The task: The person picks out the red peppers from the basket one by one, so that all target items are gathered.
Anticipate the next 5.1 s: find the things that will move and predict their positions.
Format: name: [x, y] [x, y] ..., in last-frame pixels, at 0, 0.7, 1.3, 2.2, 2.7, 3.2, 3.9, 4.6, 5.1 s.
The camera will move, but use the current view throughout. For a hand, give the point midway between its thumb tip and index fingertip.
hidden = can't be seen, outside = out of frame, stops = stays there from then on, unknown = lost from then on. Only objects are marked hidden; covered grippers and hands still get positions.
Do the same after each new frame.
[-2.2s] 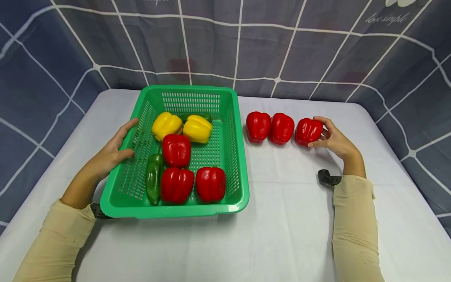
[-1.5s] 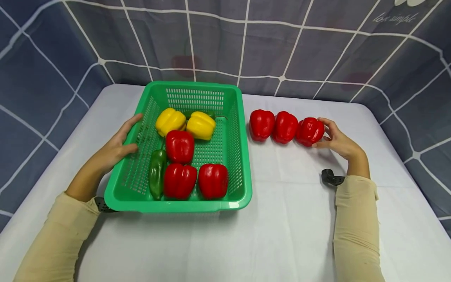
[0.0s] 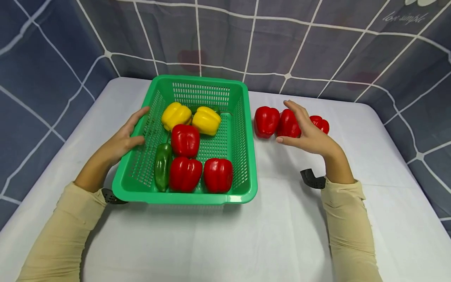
red bell pepper: [218, 175] [218, 175] [218, 175] [215, 170] [215, 168] [215, 167] [216, 162] [230, 150] [255, 135]
right hand: [281, 120] [237, 146] [220, 160] [215, 170] [210, 168] [209, 167] [209, 162] [224, 149] [252, 133]

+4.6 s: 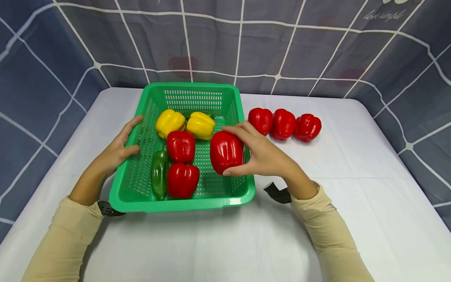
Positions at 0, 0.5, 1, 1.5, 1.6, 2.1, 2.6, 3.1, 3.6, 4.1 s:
red bell pepper: [227, 153] [250, 136] [266, 136] [268, 143] [268, 145] [262, 153] [261, 152] stops
right hand: [221, 152] [247, 134] [265, 134] [266, 141] [265, 143] [259, 153] stops

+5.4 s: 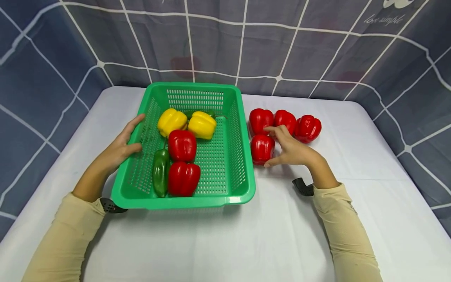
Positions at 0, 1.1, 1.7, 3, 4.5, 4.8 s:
red bell pepper: [182, 146] [182, 146] [182, 146] [176, 144] [240, 117] [261, 118]
right hand: [264, 148] [210, 116] [177, 134] [178, 144] [239, 115] [261, 116]

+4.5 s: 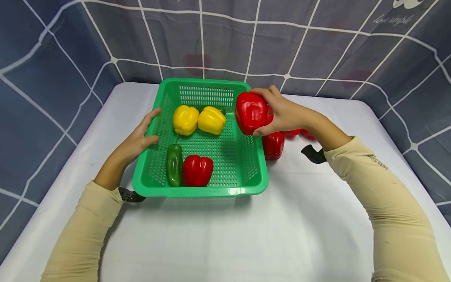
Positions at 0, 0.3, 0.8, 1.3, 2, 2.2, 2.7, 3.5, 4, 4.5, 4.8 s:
red bell pepper: [253, 113] [273, 114] [290, 115] [300, 120] [300, 131] [301, 134] [300, 142] [298, 147] stops
right hand: [252, 111] [274, 112] [291, 114] [300, 120] [302, 132] [303, 134] [301, 142] [300, 147] [301, 147] [305, 144] [303, 140]

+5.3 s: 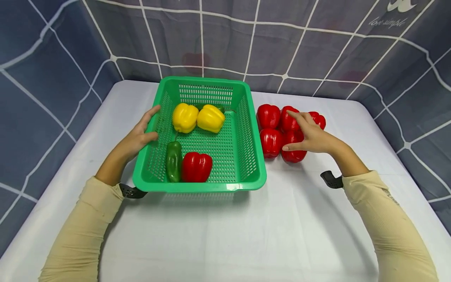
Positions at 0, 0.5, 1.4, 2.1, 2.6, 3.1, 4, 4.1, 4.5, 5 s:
red bell pepper: [197, 168] [197, 168] [197, 168] [192, 165] [192, 165] [193, 167] [196, 160] [196, 160] [202, 151] [211, 141]
right hand: [286, 129] [246, 123] [200, 165] [191, 165] [190, 166] [191, 168] [194, 161] [194, 161] [201, 149] [212, 140]

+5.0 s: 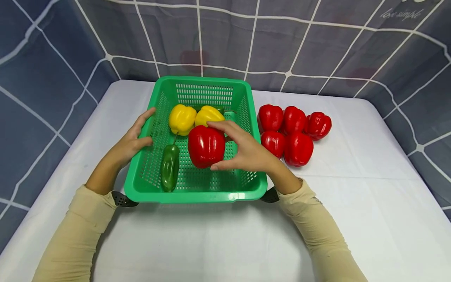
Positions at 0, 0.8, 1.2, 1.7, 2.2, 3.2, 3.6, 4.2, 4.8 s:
red bell pepper: [206, 146] [242, 136] [258, 134] [273, 134] [291, 132] [333, 135] [332, 142] [328, 149] [325, 150]
right hand: [207, 146] [245, 134] [262, 132] [277, 133] [295, 133] [338, 135] [338, 142] [332, 148] [327, 150]

